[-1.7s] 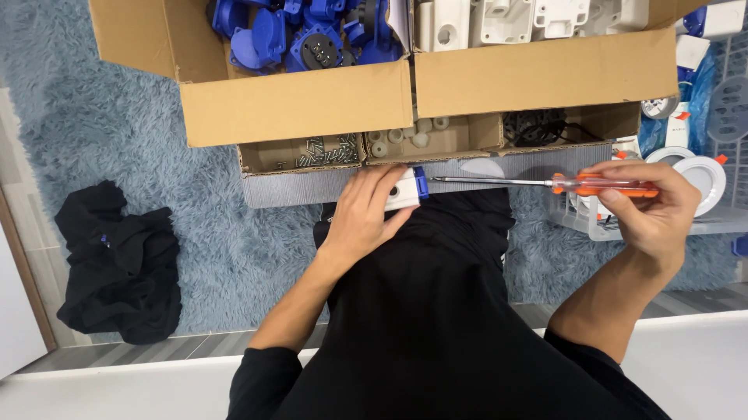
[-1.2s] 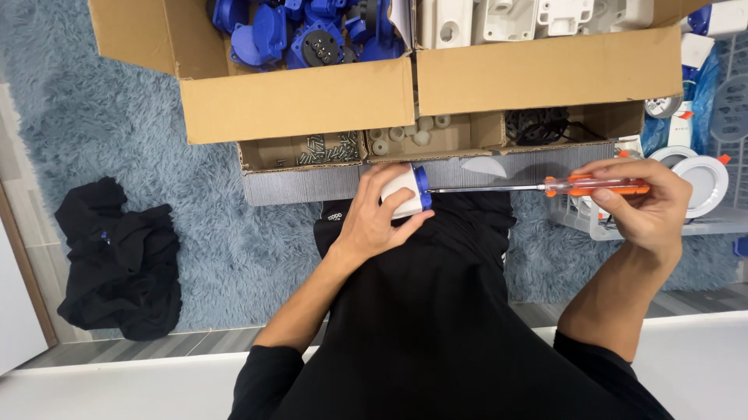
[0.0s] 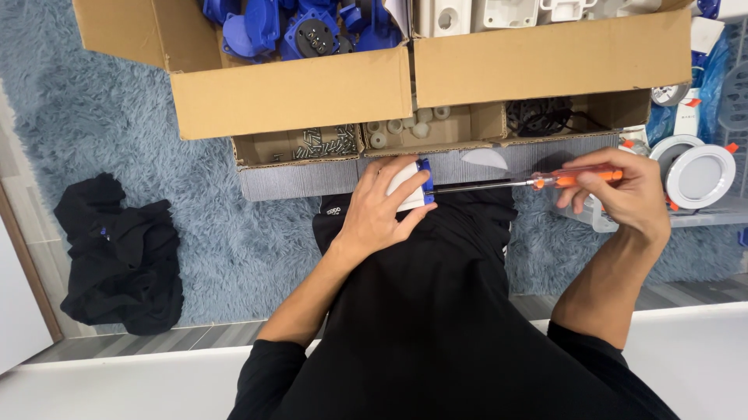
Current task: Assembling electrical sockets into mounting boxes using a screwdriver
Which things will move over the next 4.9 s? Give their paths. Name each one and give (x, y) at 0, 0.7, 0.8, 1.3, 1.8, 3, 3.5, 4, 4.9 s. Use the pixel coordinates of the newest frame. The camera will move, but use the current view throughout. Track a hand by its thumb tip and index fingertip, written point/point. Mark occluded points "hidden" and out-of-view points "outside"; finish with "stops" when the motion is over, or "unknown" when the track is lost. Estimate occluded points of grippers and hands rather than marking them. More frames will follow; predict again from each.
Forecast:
orange-handled screwdriver: (547, 180) (549, 198) (548, 199) (551, 91) (548, 84) (557, 90) stops
white mounting box: (407, 187) (398, 207) (387, 206) (346, 82) (341, 70) (334, 61) stops
blue socket with flip lid: (427, 182) (421, 204) (412, 204) (375, 75) (372, 64) stops
left hand: (435, 203)/(425, 175) (426, 225)/(418, 196) (417, 231)/(413, 196) (383, 114)/(375, 61) (382, 105)/(374, 51) (384, 99)/(374, 52) (384, 96)/(373, 42) (386, 94)/(392, 29) (381, 95)/(379, 35)
right hand: (576, 174)/(567, 166) (591, 179)/(572, 180) (591, 184)/(583, 179) (623, 58)/(589, 78) (610, 71)/(588, 63) (631, 68)/(605, 77) (640, 69)/(604, 75) (633, 73)/(608, 70) (597, 110)/(631, 66)

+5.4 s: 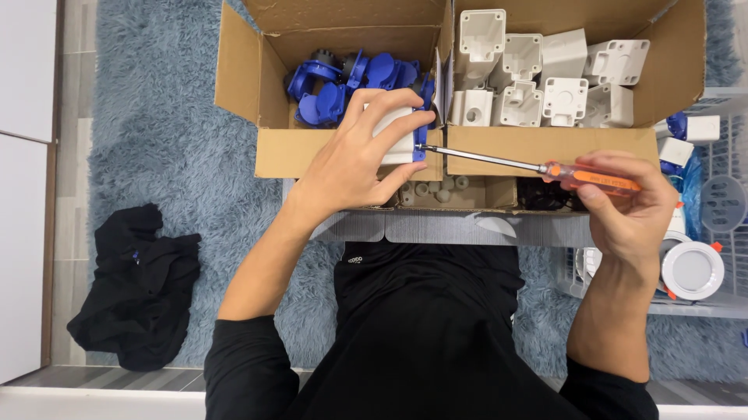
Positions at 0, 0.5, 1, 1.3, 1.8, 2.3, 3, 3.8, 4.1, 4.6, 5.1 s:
orange-handled screwdriver: (550, 170) (545, 170) (527, 173) (496, 184) (503, 184) (543, 166) (550, 172) (540, 170) (538, 180) stops
white mounting box: (395, 133) (384, 132) (327, 171) (335, 204) (325, 205) (361, 144) (385, 128) (386, 138) (386, 135) (386, 133) (381, 130)
blue socket with flip lid: (420, 135) (409, 134) (353, 175) (356, 207) (347, 208) (387, 142) (409, 132) (409, 134) (416, 138) stops
left hand: (423, 157)/(428, 118) (411, 155)/(417, 114) (360, 198)/(364, 163) (352, 230)/(366, 190) (344, 232)/(353, 192) (380, 164)/(381, 118) (414, 157)/(405, 123) (414, 157)/(406, 138) (408, 159)/(417, 142) (406, 157)/(423, 139) (404, 150)/(421, 133)
right hand: (583, 188)/(598, 164) (577, 188)/(588, 172) (563, 190)/(573, 175) (528, 197)/(537, 184) (535, 197)/(543, 184) (579, 188)/(593, 172) (594, 185)/(605, 173) (584, 181)/(591, 169) (588, 183)/(577, 175) (566, 202)/(589, 186) (567, 197)/(585, 176)

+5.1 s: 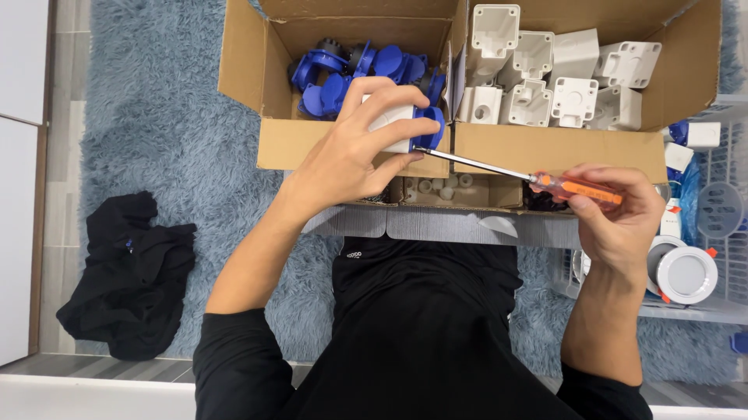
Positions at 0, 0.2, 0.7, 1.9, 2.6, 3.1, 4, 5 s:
orange-handled screwdriver: (542, 181) (543, 178) (543, 178) (535, 182) (522, 181) (513, 185) (513, 194) (551, 174)
white mounting box: (392, 124) (394, 124) (393, 124) (387, 124) (371, 121) (331, 149) (344, 214) (383, 135)
blue socket with flip lid: (427, 128) (429, 128) (430, 129) (426, 127) (408, 121) (363, 158) (361, 213) (406, 131)
left hand: (414, 145)/(433, 128) (415, 146)/(434, 129) (415, 145)/(435, 129) (407, 144)/(432, 127) (385, 136)/(416, 119) (341, 172)/(372, 153) (343, 238)/(367, 193) (412, 156)/(402, 124)
right hand: (574, 199)/(592, 178) (568, 200)/(591, 175) (571, 200)/(592, 177) (575, 195)/(569, 171) (559, 198)/(562, 184) (550, 198)/(557, 187) (546, 204)/(552, 197) (587, 194)/(601, 183)

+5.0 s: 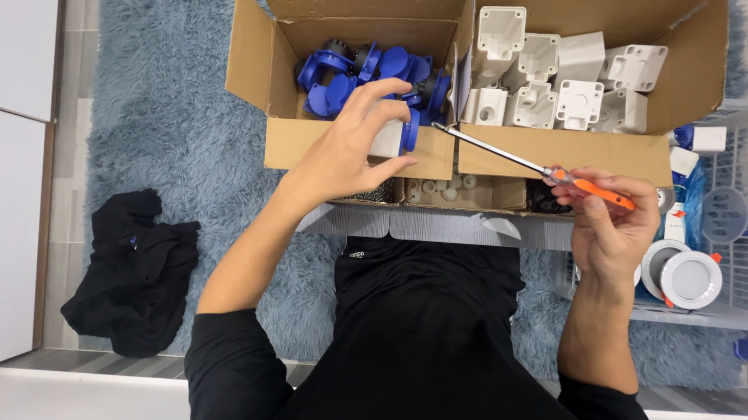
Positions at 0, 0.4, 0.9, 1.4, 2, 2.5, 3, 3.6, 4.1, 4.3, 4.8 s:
orange-handled screwdriver: (554, 176) (544, 182) (539, 188) (543, 195) (536, 196) (534, 202) (533, 196) (533, 197) (529, 190) stops
blue socket with flip lid: (410, 131) (410, 137) (409, 143) (421, 146) (428, 147) (429, 148) (430, 145) (429, 147) (426, 139) stops
left hand: (416, 156)/(406, 124) (412, 173)/(413, 122) (414, 166)/(407, 141) (424, 171)/(425, 150) (425, 171)/(433, 149) (423, 167)/(435, 148) (422, 163)/(435, 146) (418, 165)/(434, 148) (417, 158)/(427, 145) (413, 155)/(426, 145) (408, 156)/(419, 144)
right hand: (590, 197)/(604, 185) (583, 198)/(597, 188) (580, 204)/(594, 194) (590, 210)/(603, 199) (565, 218)/(583, 199) (580, 200)/(567, 197) (569, 205)/(566, 188) (583, 194)/(562, 191) (551, 211)/(571, 185) (569, 196)/(561, 189) (568, 196)/(558, 185)

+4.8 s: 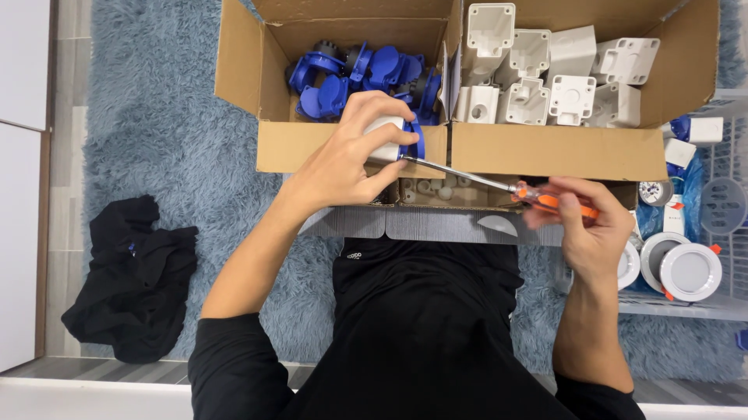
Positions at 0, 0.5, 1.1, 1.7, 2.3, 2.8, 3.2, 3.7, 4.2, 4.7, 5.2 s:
orange-handled screwdriver: (520, 190) (521, 186) (523, 185) (521, 185) (521, 183) (514, 184) (518, 185) (493, 196) (500, 214) (447, 234) (443, 229)
white mounting box: (385, 136) (385, 137) (385, 138) (379, 135) (378, 135) (372, 131) (369, 134) (321, 157) (290, 181) (314, 208) (362, 222)
blue socket with flip lid: (414, 138) (411, 137) (412, 137) (405, 135) (401, 134) (397, 128) (391, 130) (345, 148) (318, 174) (342, 202) (393, 220)
left hand: (402, 157)/(411, 145) (395, 158)/(406, 145) (393, 154)/(406, 143) (389, 152)/(397, 144) (395, 151)/(396, 142) (386, 149)/(388, 137) (391, 143)/(383, 139) (355, 161)/(353, 169) (344, 211)/(331, 172) (371, 235)/(321, 193) (414, 257)/(386, 200)
right hand: (564, 192)/(554, 182) (546, 206)/(558, 179) (547, 207)/(561, 186) (546, 208)/(563, 180) (545, 203)/(562, 194) (545, 196)/(546, 185) (549, 205)/(558, 194) (531, 213)/(539, 200) (547, 227)/(552, 214) (481, 249)/(484, 237) (465, 238)/(466, 230)

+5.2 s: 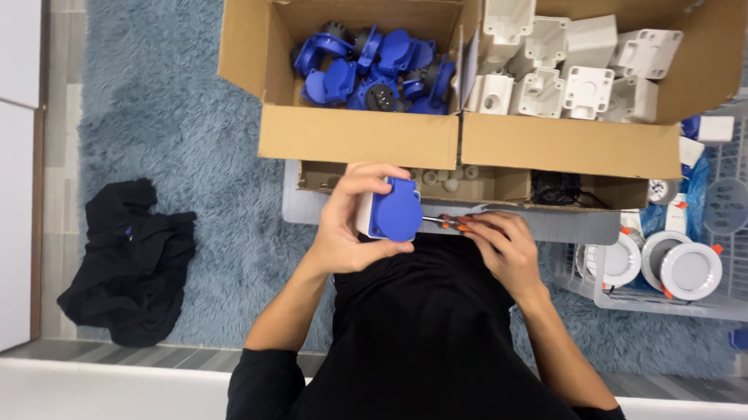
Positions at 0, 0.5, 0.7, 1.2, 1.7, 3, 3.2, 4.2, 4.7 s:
orange-handled screwdriver: (450, 222) (526, 214) stops
white mounting box: (366, 212) (464, 231) (475, 243) (507, 240) (493, 267) (530, 296) (579, 290) (737, 254) (627, 228)
blue socket with flip lid: (397, 211) (434, 231) (450, 240) (436, 219) (468, 232) (440, 244) (426, 237) (425, 238) (410, 219)
black square gasket: hidden hidden hidden hidden hidden (471, 272) (520, 254) hidden hidden
left hand: (418, 250)/(391, 191) (451, 265)/(454, 203) (463, 276)/(472, 233) (443, 263)/(425, 215) (464, 266)/(477, 226) (444, 275)/(438, 262) (423, 272)/(413, 222) (411, 265)/(418, 224) (377, 223)/(412, 198)
right hand: (467, 231)/(469, 223) (455, 266)/(482, 220) (436, 268)/(473, 216) (499, 281)/(515, 215) (495, 287)/(474, 206) (553, 306)/(486, 276) (608, 306)/(540, 258) outside (601, 240)/(647, 221)

